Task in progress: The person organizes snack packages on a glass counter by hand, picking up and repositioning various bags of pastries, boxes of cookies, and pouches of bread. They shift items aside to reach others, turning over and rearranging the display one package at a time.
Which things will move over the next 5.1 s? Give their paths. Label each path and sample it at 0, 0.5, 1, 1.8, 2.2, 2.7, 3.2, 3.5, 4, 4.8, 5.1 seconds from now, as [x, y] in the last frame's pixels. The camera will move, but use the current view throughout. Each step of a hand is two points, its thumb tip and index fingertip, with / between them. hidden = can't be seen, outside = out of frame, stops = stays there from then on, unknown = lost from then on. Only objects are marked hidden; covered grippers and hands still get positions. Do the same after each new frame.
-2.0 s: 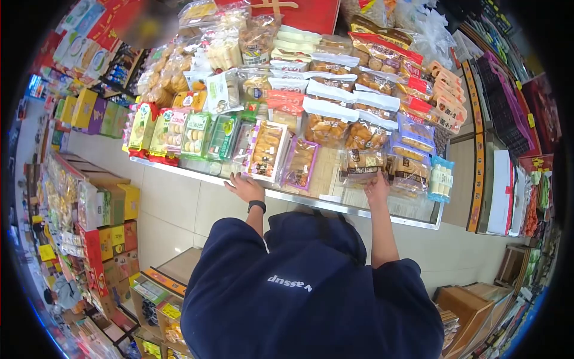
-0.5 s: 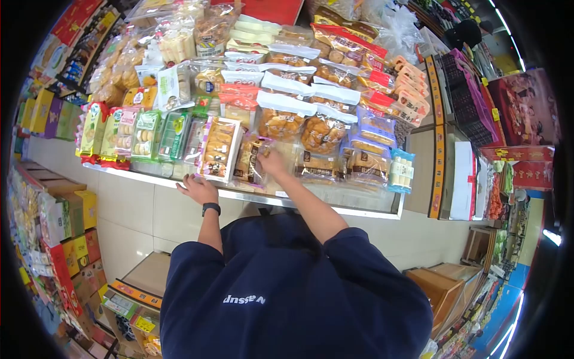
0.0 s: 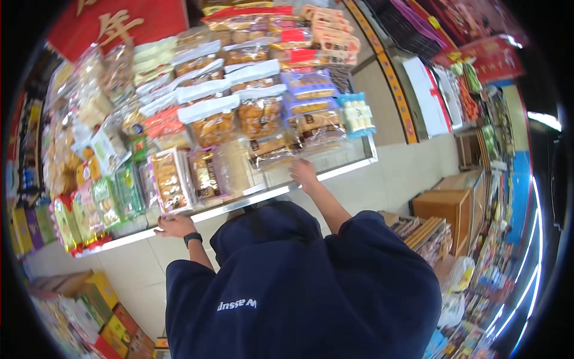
clear bread pack with brown label: [270, 149] [268, 148] [264, 155] [202, 171] stops
clear bread pack with brown label: [319, 127] [319, 127] [319, 127] [319, 127] [319, 127] [319, 127] [319, 128] [320, 126] [274, 155] [239, 161] [240, 160]
right hand: [293, 160]/[294, 159] [283, 149]/[282, 156] [276, 157]/[278, 157] [210, 168]/[228, 146] [202, 167]/[220, 151] [261, 161]/[259, 161] [328, 129]/[327, 133] [324, 125]/[330, 125] [284, 157]/[286, 147] [236, 180]/[240, 154] [236, 178]/[241, 153]

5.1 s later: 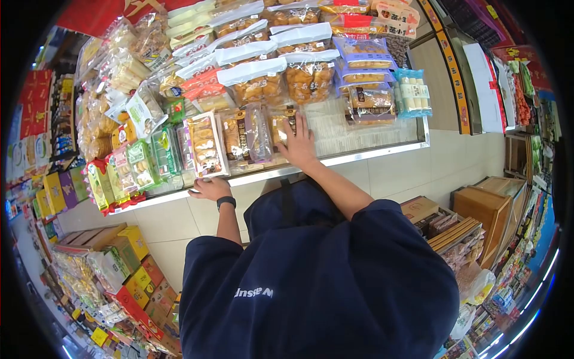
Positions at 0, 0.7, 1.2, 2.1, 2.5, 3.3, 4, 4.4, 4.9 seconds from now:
clear bread pack with brown label: [370, 104] [370, 104] [372, 105] [283, 127] [282, 127] [283, 129] hidden hidden hidden
clear bread pack with brown label: hidden hidden hidden [368, 109] [368, 109] [365, 112] [282, 127] [275, 125] [277, 125]
right hand: [279, 145]/[286, 119] [372, 122]/[374, 126] [376, 113]/[376, 114] [285, 130]/[306, 115] [291, 129]/[312, 116] [367, 120]/[366, 120] [281, 128]/[306, 101] [272, 133]/[295, 100] [280, 136]/[303, 100]

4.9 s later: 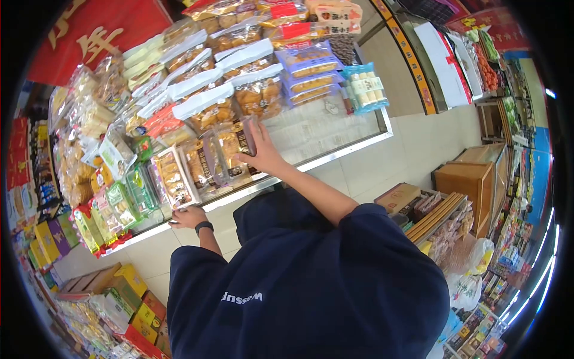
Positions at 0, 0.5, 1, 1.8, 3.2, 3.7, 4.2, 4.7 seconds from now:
blue pack of white rolls: [366, 88] [366, 88] [362, 88] [357, 104] [285, 139] stops
blue pack of white rolls: hidden hidden hidden [370, 84] [370, 84] [370, 84] [359, 90] [361, 98]
left hand: [186, 209]/[176, 209] [203, 206]/[202, 220] [229, 193]/[235, 200] [227, 194]/[239, 193] [228, 199]/[236, 193] [230, 196]/[239, 188] [228, 196]/[237, 191] [226, 196]/[235, 193]
right hand: [237, 158]/[254, 120] [357, 110]/[362, 104] [377, 97]/[378, 95] [373, 114]/[369, 111] [305, 143]/[301, 139] [341, 107]/[339, 101] [364, 99]/[366, 96] [368, 110]/[366, 106]

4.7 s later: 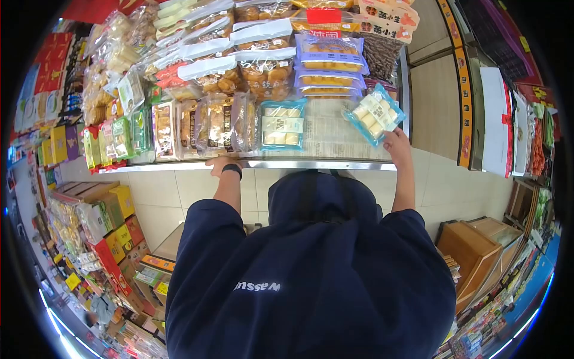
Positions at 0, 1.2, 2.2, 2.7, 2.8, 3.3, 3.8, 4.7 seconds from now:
blue pack of white rolls: [377, 115] [279, 125] stops
red pack of brown rolls: hidden [381, 105] [367, 116] [361, 137] [343, 139] [277, 124] stops
right hand: [384, 131]/[385, 127] [348, 121]/[351, 114] [379, 131]/[379, 131] [381, 144]/[380, 145] [365, 144]/[364, 144] [300, 125]/[300, 123] [305, 121]/[302, 123] [300, 123]/[296, 127]

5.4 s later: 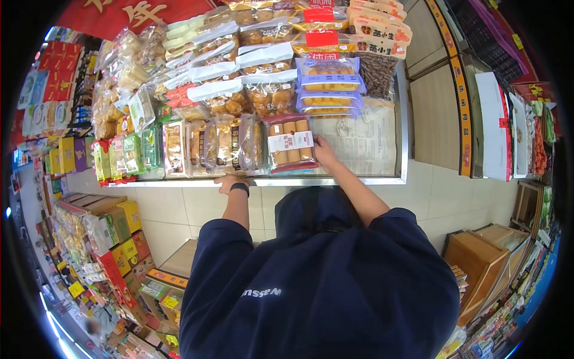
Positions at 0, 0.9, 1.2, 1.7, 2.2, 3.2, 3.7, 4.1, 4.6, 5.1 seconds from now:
red pack of brown rolls: [290, 143] [279, 144] stops
purple pastry pack: [328, 69] [328, 69] [328, 69] [328, 69] [329, 69] [383, 123] [378, 126] [385, 114] [387, 117] [392, 121]
left hand: [213, 182]/[226, 180] [214, 181]/[225, 180] [218, 176]/[225, 180] [221, 175]/[224, 181] [217, 180]/[225, 182] [216, 180]/[228, 178] [226, 175]/[223, 181] [223, 175]/[223, 179] [215, 181]/[227, 178] [216, 180]/[228, 180]
right hand: [309, 140]/[306, 139] [302, 147]/[300, 143] [299, 154]/[299, 147] [302, 152]/[301, 144] [359, 80]/[358, 88] [382, 144]/[379, 142] [352, 141]/[345, 144] [376, 124]/[373, 119] [372, 126]/[387, 110] [347, 94]/[355, 86]

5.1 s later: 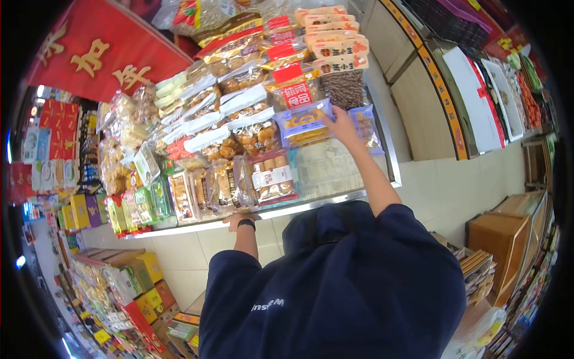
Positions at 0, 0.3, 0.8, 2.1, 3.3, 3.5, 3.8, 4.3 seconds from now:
purple pastry pack: [304, 118] [312, 123] [375, 126] [368, 128] [362, 126] stops
purple pastry pack: [308, 136] [308, 136] [308, 136] [308, 136] [306, 126] [305, 128] [307, 133] [365, 163]
right hand: [321, 117]/[328, 108] [324, 126]/[330, 121] [377, 143]/[376, 139] [359, 139]/[374, 112] [315, 127]/[326, 117] [312, 129]/[321, 118] [312, 139]/[323, 125] [376, 175]/[376, 164]

